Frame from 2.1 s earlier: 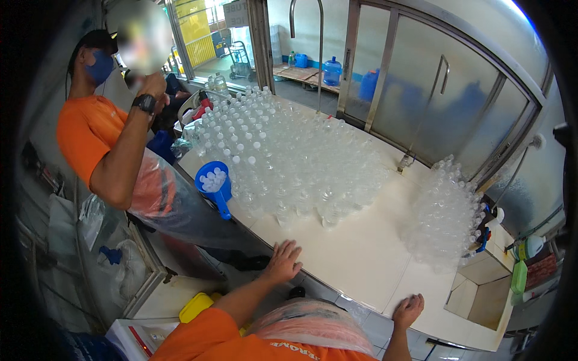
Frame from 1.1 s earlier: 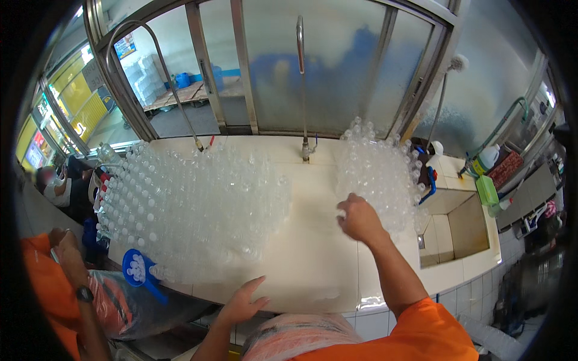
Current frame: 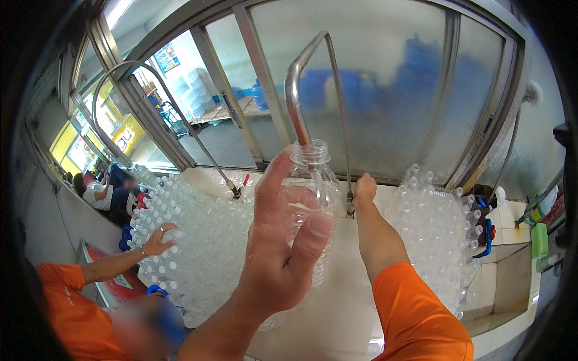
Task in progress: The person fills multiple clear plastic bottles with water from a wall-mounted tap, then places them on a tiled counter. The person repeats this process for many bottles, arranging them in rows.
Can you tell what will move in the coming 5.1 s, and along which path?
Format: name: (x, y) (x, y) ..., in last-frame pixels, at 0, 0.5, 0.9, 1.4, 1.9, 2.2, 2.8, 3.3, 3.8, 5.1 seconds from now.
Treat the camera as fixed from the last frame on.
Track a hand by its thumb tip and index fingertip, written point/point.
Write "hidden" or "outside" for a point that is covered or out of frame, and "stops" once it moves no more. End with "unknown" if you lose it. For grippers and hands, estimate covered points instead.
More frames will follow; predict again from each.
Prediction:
clear plastic bottle: (310, 212) (306, 212) (304, 211) (305, 194) (305, 199) (299, 205) (288, 222) (274, 191) hidden hidden
clear plastic bottle: hidden hidden hidden (409, 216) (412, 204) (380, 209) (347, 219) (311, 205) (307, 196) (302, 195)
left hand: (325, 221)/(286, 156) (310, 207)/(273, 150) (305, 187)/(278, 138) (312, 169)/(286, 97) (313, 177)/(290, 101) (316, 187)/(293, 112) (298, 206)/(288, 153) (278, 193)/(273, 173) (281, 197)/(284, 174) (326, 184)/(294, 101)
right hand: (366, 175)/(361, 179) (359, 168)/(366, 171) (397, 191)/(400, 182) (410, 214)/(406, 199) (417, 191)/(429, 158) (375, 191)/(394, 149) (330, 200)/(345, 165) (302, 171)/(326, 134) (290, 159)/(319, 119) (371, 179)/(380, 139)

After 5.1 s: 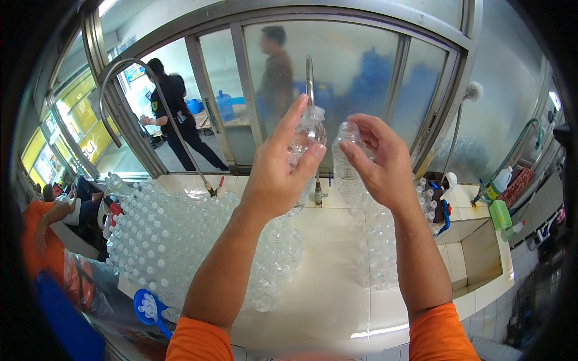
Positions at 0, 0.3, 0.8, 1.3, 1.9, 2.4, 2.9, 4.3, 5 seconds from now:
clear plastic bottle: (304, 158) (281, 180) (282, 213) hidden hidden hidden hidden hidden hidden
clear plastic bottle: (347, 161) (320, 169) (312, 162) (301, 157) (304, 155) (303, 166) (296, 191) hidden hidden
clear plastic bottle: hidden hidden hidden hidden (381, 234) (341, 173) (317, 171) (303, 161) (299, 178)
clear plastic bottle: hidden hidden hidden hidden hidden hidden hidden (382, 257) (339, 180)
left hand: (320, 150)/(299, 101) (291, 171)/(281, 146) (283, 212)/(283, 199) (304, 155)/(290, 102) (314, 143)/(299, 94) (315, 159)/(298, 114) (302, 195)/(296, 169) (309, 142)/(294, 99) (305, 184)/(290, 141)
right hand: (345, 148)/(349, 125) (312, 140)/(319, 121) (307, 135)/(318, 112) (329, 122)/(336, 101) (379, 229)/(381, 218) (342, 154)/(347, 133) (307, 138)/(319, 115) (378, 251)/(381, 237) (327, 167)/(332, 142)

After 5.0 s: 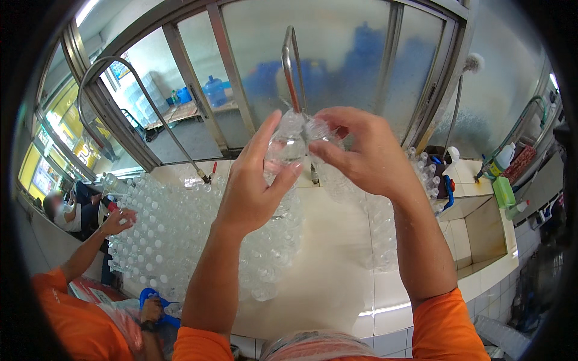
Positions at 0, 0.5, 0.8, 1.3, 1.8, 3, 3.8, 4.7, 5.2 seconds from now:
clear plastic bottle: (285, 158) (308, 226) (303, 240) hidden hidden hidden hidden hidden hidden
clear plastic bottle: (331, 158) (300, 147) (307, 146) (277, 136) (284, 142) (296, 258) hidden hidden hidden
clear plastic bottle: hidden hidden hidden hidden (364, 180) (296, 149) (270, 140) (284, 140) (269, 244)
pair of clear plastic bottles: hidden hidden hidden hidden hidden hidden hidden (355, 172) (312, 140)
left hand: (293, 164)/(273, 118) (312, 233)/(311, 210) (305, 241)/(308, 224) (288, 142)/(253, 94) (300, 131)/(268, 85) (301, 270)/(301, 251) (265, 108)/(250, 72) (300, 130)/(278, 83) (282, 255)/(269, 225)
right hand: (315, 144)/(320, 115) (287, 117)/(302, 91) (288, 118)/(300, 93) (342, 128)/(347, 116) (362, 176)/(360, 163) (286, 108)/(297, 82) (367, 256)/(392, 238) (346, 177)/(365, 146) (298, 135)/(316, 103)

